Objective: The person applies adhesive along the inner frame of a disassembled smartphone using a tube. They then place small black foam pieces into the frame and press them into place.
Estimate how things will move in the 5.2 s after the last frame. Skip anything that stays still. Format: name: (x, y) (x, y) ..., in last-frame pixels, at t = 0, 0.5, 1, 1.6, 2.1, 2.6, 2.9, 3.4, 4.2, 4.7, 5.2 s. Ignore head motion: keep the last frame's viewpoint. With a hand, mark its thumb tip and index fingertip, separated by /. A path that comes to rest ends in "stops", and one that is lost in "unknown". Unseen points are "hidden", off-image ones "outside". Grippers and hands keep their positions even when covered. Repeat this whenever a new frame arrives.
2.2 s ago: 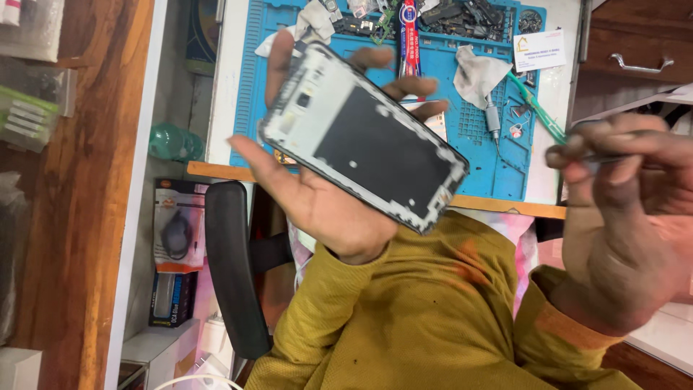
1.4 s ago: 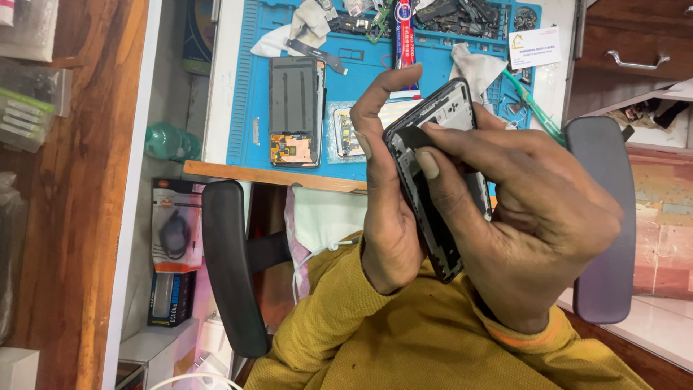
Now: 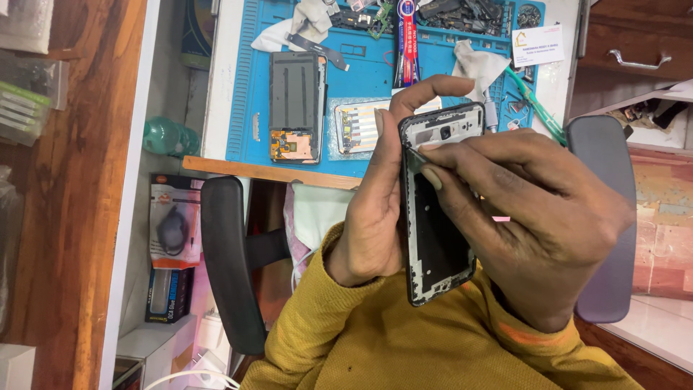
smartphone frame with black centre: (439, 206) (435, 206) (429, 186) (418, 171) (409, 158) (403, 143) (400, 140) (399, 140) (403, 139) (353, 147) (347, 139)
small flat black piece: (415, 159) (412, 174) (403, 186) (396, 206) (394, 219) (392, 223) (393, 224) (394, 227) (442, 205) (470, 121) (454, 118)
left hand: (371, 121)/(443, 117) (371, 108)/(445, 116) (360, 95)/(434, 104) (353, 78)/(430, 83) (346, 71)/(421, 64) (340, 60)/(410, 53) (337, 58)/(405, 48) (337, 58)/(404, 49) (341, 53)/(410, 50) (292, 84)/(345, 57) (297, 85)/(353, 72)
right hand: (436, 160)/(448, 139) (434, 174)/(444, 157) (417, 193)/(426, 176) (410, 214)/(409, 193) (409, 224)/(409, 207) (403, 229)/(404, 209) (402, 233)/(404, 212) (406, 231)/(405, 214) (450, 189)/(448, 185) (472, 124)/(472, 114) (462, 135)/(455, 123)

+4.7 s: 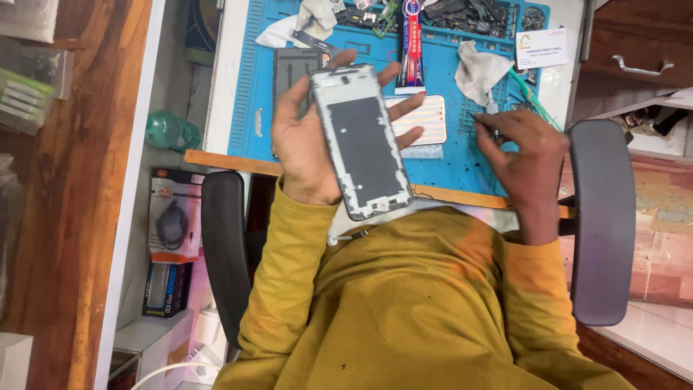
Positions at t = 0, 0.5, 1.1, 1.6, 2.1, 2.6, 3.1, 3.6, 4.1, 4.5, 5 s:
smartphone frame with black centre: (362, 142) (354, 134) (368, 139) (411, 124) (407, 125) (406, 128) (408, 130) (411, 133) (413, 139) (424, 137) (397, 130)
small flat black piece: (478, 119) (461, 116) (493, 105) (387, 195) (381, 196) (377, 204) (381, 200) (385, 205) (479, 149) (539, 124) (513, 151)
left hand: (302, 76)/(357, 50) (306, 77)/(364, 65) (323, 78)/(372, 52) (378, 50)/(450, 64) (375, 53)/(444, 62) (374, 58)/(442, 70) (376, 58)/(436, 70) (384, 63)/(445, 77) (394, 68)/(456, 79) (398, 54)/(467, 60) (369, 54)/(442, 63)
right hand: (480, 123)/(480, 113) (469, 134)/(462, 121) (499, 121)/(498, 99) (405, 197)/(398, 174) (403, 199)/(396, 181) (397, 208)/(390, 193) (399, 200)/(395, 184) (404, 209)/(396, 195) (486, 156)/(488, 143) (549, 138)/(550, 129) (520, 161)/(526, 147)

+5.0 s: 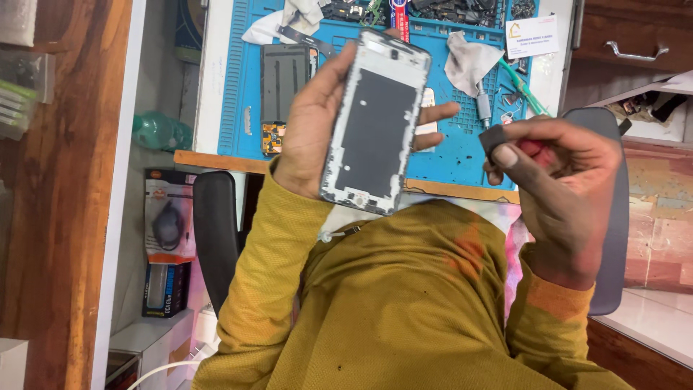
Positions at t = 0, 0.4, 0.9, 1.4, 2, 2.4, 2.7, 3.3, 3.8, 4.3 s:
smartphone frame with black centre: (375, 122) (350, 122) (364, 129) (386, 139) (388, 140) (390, 142) (368, 127) (265, 96) (265, 98) (282, 102)
small flat black piece: (493, 140) (453, 138) (455, 126) (354, 209) (354, 215) (368, 218) (486, 121) (459, 145) stops
display panel with striped back: (427, 117) (427, 117) (427, 117) (427, 117) (427, 117) (427, 117) (427, 117) (427, 117) (374, 116) (403, 106)
left hand: (341, 45)/(417, 51) (311, 47)/(388, 50) (331, 56)/(397, 63) (362, 70)/(413, 71) (362, 70)/(415, 68) (368, 68)/(428, 78) (333, 57)/(399, 59) (211, 52)/(256, 23) (203, 49)/(252, 18) (228, 36)/(283, 13)
right hand: (500, 150)/(505, 135) (457, 147)/(455, 133) (461, 142)/(464, 128) (371, 212)/(364, 191) (374, 214)/(363, 200) (382, 214)/(373, 201) (482, 139)/(495, 123) (464, 155)/(458, 143) (418, 109)/(438, 90) (451, 97)/(456, 78)

